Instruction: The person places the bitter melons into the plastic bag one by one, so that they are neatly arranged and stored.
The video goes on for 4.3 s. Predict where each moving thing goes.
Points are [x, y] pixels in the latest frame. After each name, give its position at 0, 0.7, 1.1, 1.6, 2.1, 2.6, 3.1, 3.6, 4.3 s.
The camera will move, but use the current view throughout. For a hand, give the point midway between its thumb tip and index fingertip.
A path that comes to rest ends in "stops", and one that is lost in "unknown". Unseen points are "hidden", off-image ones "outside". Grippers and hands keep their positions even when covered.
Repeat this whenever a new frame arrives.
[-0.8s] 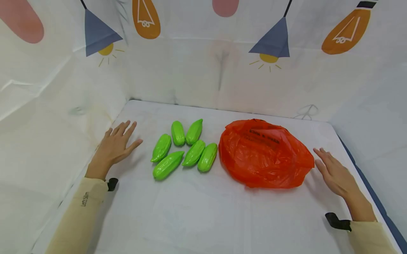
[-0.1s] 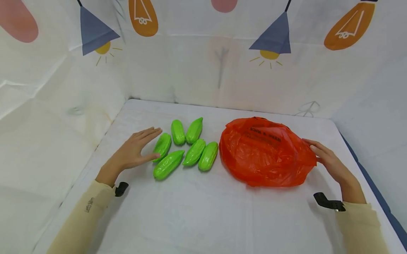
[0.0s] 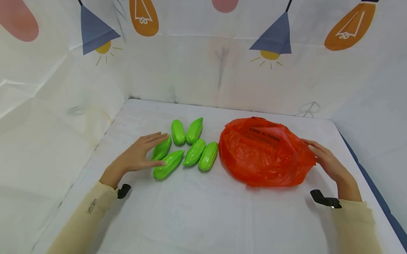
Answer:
green bitter melon: [168, 166] [168, 166] [168, 166] [169, 165] [169, 165] [170, 159] [188, 151] [197, 146] [209, 142]
left hand: [164, 152] [169, 170] [169, 171] [168, 170] [167, 169] [168, 164] [185, 154] [195, 150] [209, 147]

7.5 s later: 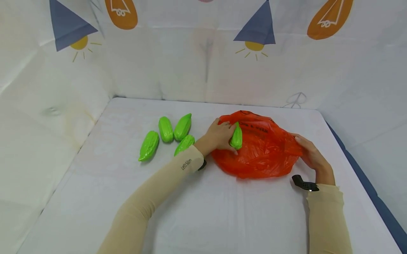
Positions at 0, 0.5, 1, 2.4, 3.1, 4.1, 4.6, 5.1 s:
green bitter melon: [184, 145] [184, 145] [184, 145] [184, 145] [184, 145] [181, 149] [181, 149] [178, 150]
left hand: [239, 139] [236, 141] [239, 138] [195, 139] [187, 154] [184, 154] [182, 153] [178, 154]

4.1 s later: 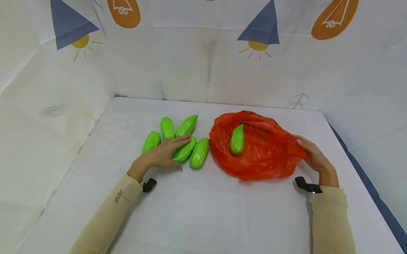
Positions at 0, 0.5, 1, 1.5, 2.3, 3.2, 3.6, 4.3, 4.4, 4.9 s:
green bitter melon: [184, 150] [184, 150] [181, 151] [182, 151] [184, 148] [196, 142] [212, 136] [239, 130] [241, 130] [255, 136]
left hand: [187, 154] [184, 154] [181, 154] [182, 156] [184, 152] [195, 145] [213, 137] [240, 131] [243, 131] [259, 138]

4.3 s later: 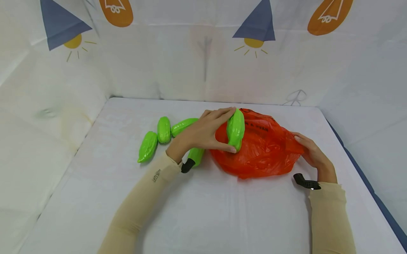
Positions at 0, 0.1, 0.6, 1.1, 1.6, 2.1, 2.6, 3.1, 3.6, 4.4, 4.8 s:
green bitter melon: [236, 128] [238, 128] [253, 133] [261, 140] [260, 142] [258, 144] [253, 144] [251, 143] stops
left hand: [237, 129] [240, 129] [256, 135] [266, 142] unknown

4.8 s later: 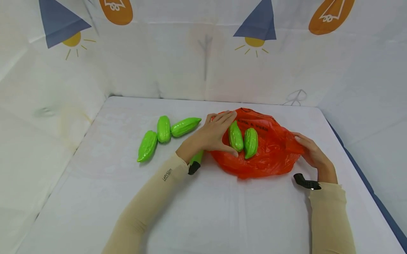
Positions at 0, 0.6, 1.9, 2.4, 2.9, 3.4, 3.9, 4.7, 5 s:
green bitter melon: [197, 156] [197, 156] [197, 156] [196, 150] [195, 144] [197, 140] [199, 136] [213, 124] [222, 121]
left hand: [239, 134] [211, 137] [200, 153] [200, 152] [198, 146] [200, 143] [202, 140] [217, 126] [228, 123]

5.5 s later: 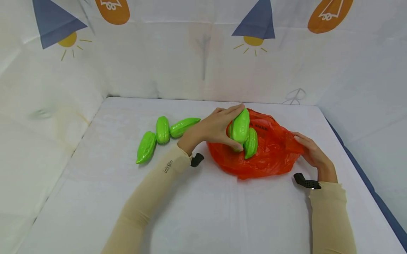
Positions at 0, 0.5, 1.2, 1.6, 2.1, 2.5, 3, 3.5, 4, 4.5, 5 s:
green bitter melon: [240, 126] [253, 128] [264, 138] [264, 141] [265, 144] [266, 146] [266, 148] stops
left hand: [246, 127] [259, 129] [272, 139] [271, 142] unknown

